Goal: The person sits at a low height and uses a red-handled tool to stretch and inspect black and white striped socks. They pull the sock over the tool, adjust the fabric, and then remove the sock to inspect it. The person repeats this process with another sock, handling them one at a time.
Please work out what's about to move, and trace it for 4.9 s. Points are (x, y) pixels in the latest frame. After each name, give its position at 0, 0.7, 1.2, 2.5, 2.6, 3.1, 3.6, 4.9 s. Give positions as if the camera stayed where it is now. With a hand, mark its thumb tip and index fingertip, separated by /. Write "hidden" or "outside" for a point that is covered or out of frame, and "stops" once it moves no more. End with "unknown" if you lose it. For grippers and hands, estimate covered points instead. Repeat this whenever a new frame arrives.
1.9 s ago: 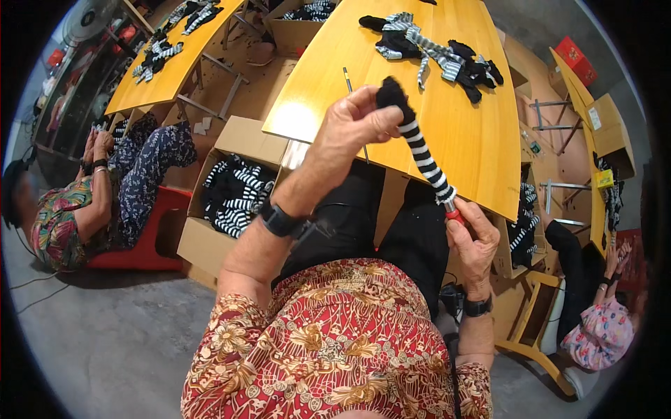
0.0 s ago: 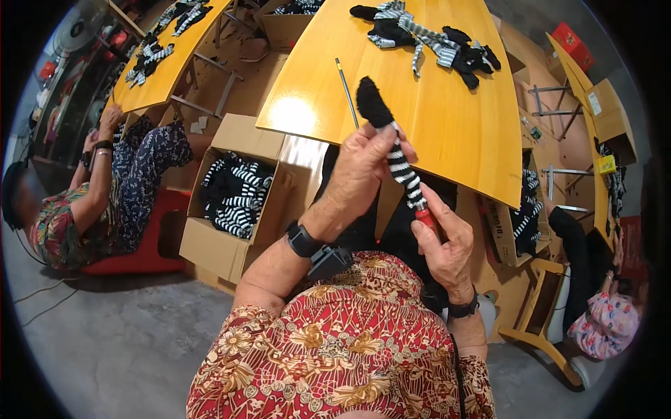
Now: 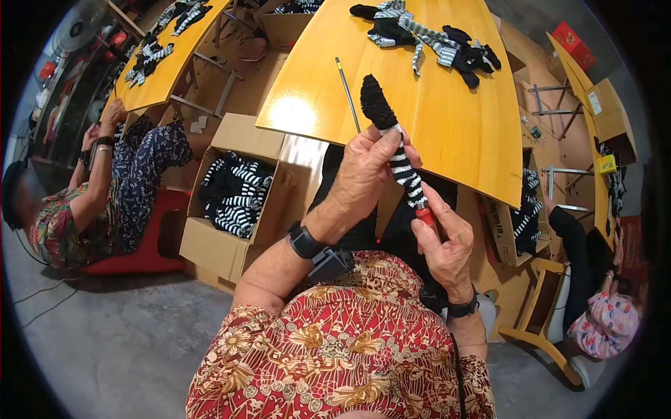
black and white striped sock: (395, 150) (384, 155) (405, 124) (383, 158) (381, 155) (408, 124) (450, 154) (499, 235)
red-handled tool: (424, 214) (422, 224) (426, 213) (422, 221) (418, 219) (428, 200) (453, 230) (484, 298)
left hand: (392, 129)/(404, 135) (358, 123)/(362, 126) (355, 97)/(360, 98) (358, 125)/(361, 128) (356, 120)/(359, 122) (390, 88)/(389, 87) (438, 122)/(436, 115) (509, 197)/(510, 189)
right hand: (417, 225)/(423, 187) (421, 229)/(424, 194) (423, 219)/(430, 183) (417, 230)/(416, 196) (415, 229)/(413, 195) (421, 207)/(429, 173) (448, 236)/(459, 205) (477, 304)/(489, 277)

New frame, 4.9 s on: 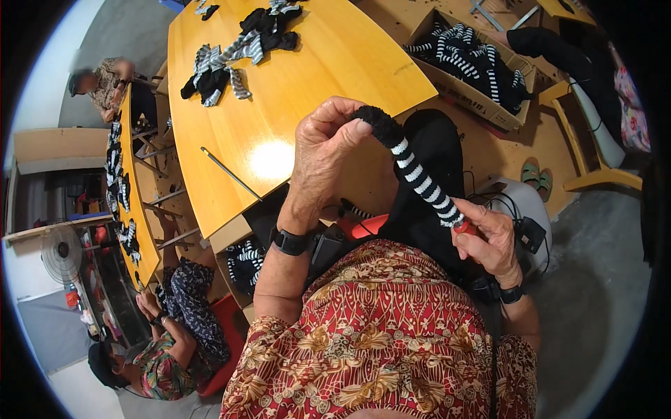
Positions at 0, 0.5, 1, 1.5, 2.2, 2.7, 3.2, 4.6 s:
black and white striped sock: (408, 161) (394, 162) (385, 159) (370, 167) (357, 162) (341, 158) (337, 167) (326, 181)
red-handled tool: (462, 227) (452, 230) (443, 237) (440, 232) (427, 224) (407, 216) (417, 223) (406, 230)
left hand: (367, 124)/(368, 112) (348, 133)/(346, 116) (342, 126)/(341, 118) (325, 133)/(328, 117) (306, 135)/(305, 130) (299, 145)/(302, 133) (285, 148)/(277, 129) (280, 176)/(285, 168)
right hand: (460, 238)/(451, 202) (453, 237)/(442, 198) (440, 244)/(434, 205) (437, 240)/(429, 206) (426, 234)/(418, 199) (406, 225)/(395, 190) (417, 231)/(404, 196) (408, 242)/(391, 209)

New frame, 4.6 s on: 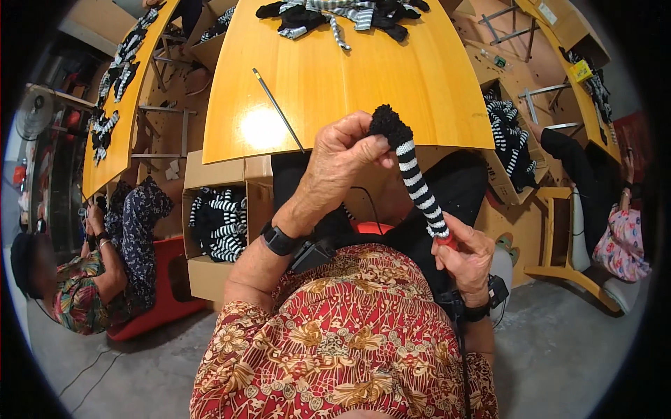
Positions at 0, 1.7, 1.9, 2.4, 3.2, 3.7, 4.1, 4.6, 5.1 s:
black and white striped sock: (409, 167) (406, 163) (400, 158) (399, 163) (387, 159) (387, 157) (380, 157) (378, 166) (373, 155)
red-handled tool: (443, 241) (433, 238) (439, 232) (427, 236) (420, 231) (416, 230) (420, 226) (424, 229) (434, 206)
left hand: (385, 138)/(390, 134) (389, 132)/(392, 134) (376, 125)/(380, 124) (379, 133)/(384, 134) (365, 132)/(371, 131) (365, 132)/(367, 128) (353, 128)/(347, 104) (343, 143)/(345, 129) (329, 135)/(336, 125)
right hand: (438, 252)/(439, 218) (429, 246)/(436, 212) (433, 242)/(436, 207) (422, 244)/(427, 210) (417, 237)/(421, 203) (413, 236)/(417, 203) (418, 231)/(419, 198) (423, 239)/(419, 204) (436, 216)/(421, 185)

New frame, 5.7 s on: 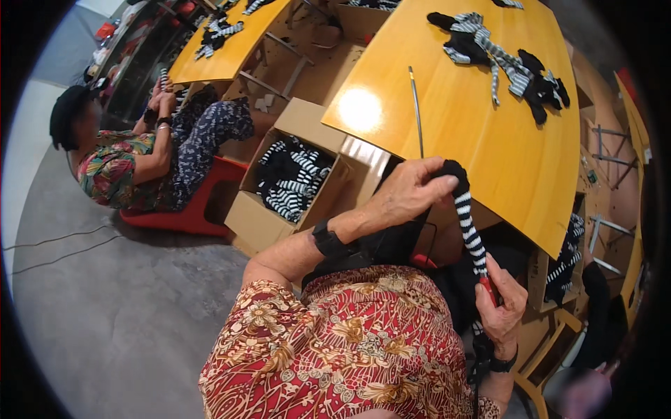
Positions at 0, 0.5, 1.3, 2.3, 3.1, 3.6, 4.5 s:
black and white striped sock: (464, 213) (465, 238) (470, 248) (470, 228) (459, 241) (460, 241) (459, 228)
red-handled tool: (484, 282) (487, 316) (481, 326) (474, 314) (477, 314) (477, 308) (482, 311)
left hand: (452, 182)/(453, 184) (445, 187)/(454, 196) (445, 206)/(439, 201) (447, 186)/(448, 178) (433, 202)/(443, 181) (430, 190)/(438, 184) (428, 183)/(436, 163)
right hand: (483, 289)/(489, 257) (483, 320)/(493, 288) (475, 333)/(486, 298) (467, 323)/(482, 290) (475, 314)/(486, 287) (475, 311)/(487, 281) (477, 317)/(486, 285)

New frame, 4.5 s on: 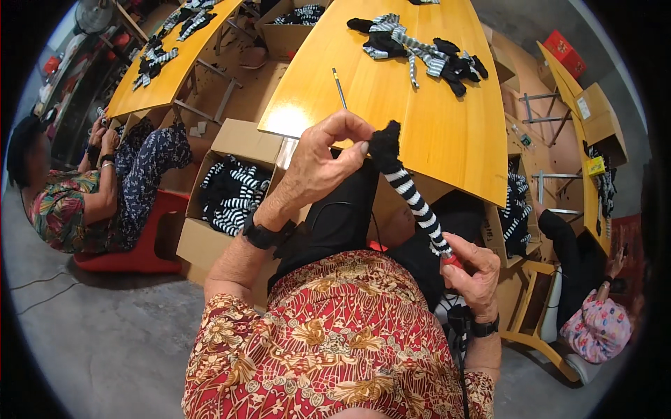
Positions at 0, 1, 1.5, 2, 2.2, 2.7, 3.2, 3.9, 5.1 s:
black and white striped sock: (404, 185) (430, 173) (415, 173) (427, 159) (421, 160) (420, 152) (418, 142) (418, 151) (429, 146)
red-handled tool: (450, 261) (449, 256) (444, 256) (437, 242) (440, 239) (437, 242) (435, 226) (453, 235) (456, 232)
left hand: (366, 149)/(370, 132) (406, 149)/(407, 146) (386, 122)/(391, 123) (415, 135)/(411, 140) (400, 134)/(408, 131) (390, 101)/(387, 89) (364, 81)/(393, 75) (393, 106)/(394, 96) (412, 111)/(420, 111)
right hand: (447, 269)/(445, 234) (447, 262)/(448, 223) (443, 263)/(441, 223) (432, 250)/(441, 213) (437, 242)/(441, 206) (434, 244)/(443, 205) (432, 231)/(439, 196) (448, 241)/(453, 202) (453, 241)/(453, 202)

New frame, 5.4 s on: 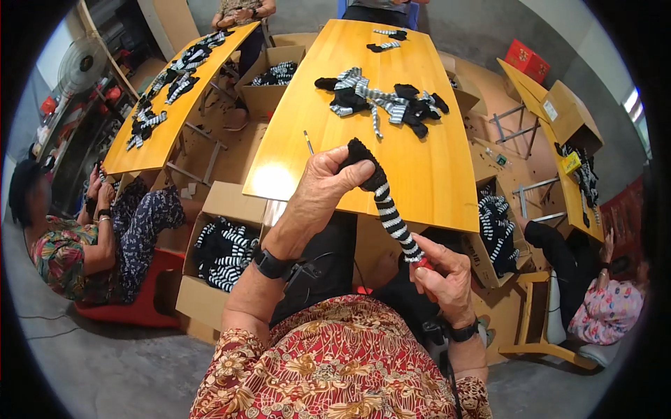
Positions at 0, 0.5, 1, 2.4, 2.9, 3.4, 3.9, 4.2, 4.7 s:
black and white striped sock: (383, 196) (403, 185) (381, 178) (365, 171) (347, 175) (356, 165) (354, 191) (351, 194) (349, 194)
red-handled tool: (420, 264) (436, 264) (415, 267) (396, 244) (382, 233) (386, 239) (391, 254) (393, 256) (403, 272)
left hand: (370, 166)/(378, 163) (378, 160)/(387, 133) (358, 142)/(360, 133) (343, 146)/(347, 136) (326, 131)/(337, 119) (323, 141)/(342, 128) (329, 163)/(329, 159) (307, 163)/(318, 148) (327, 157)/(331, 144)
right hand: (419, 273)/(412, 238) (447, 265)/(430, 233) (415, 275)/(411, 241) (393, 253)/(391, 214) (396, 241)/(386, 218) (385, 247)/(385, 212) (391, 259)/(386, 224) (391, 264)/(386, 230) (404, 279)/(399, 244)

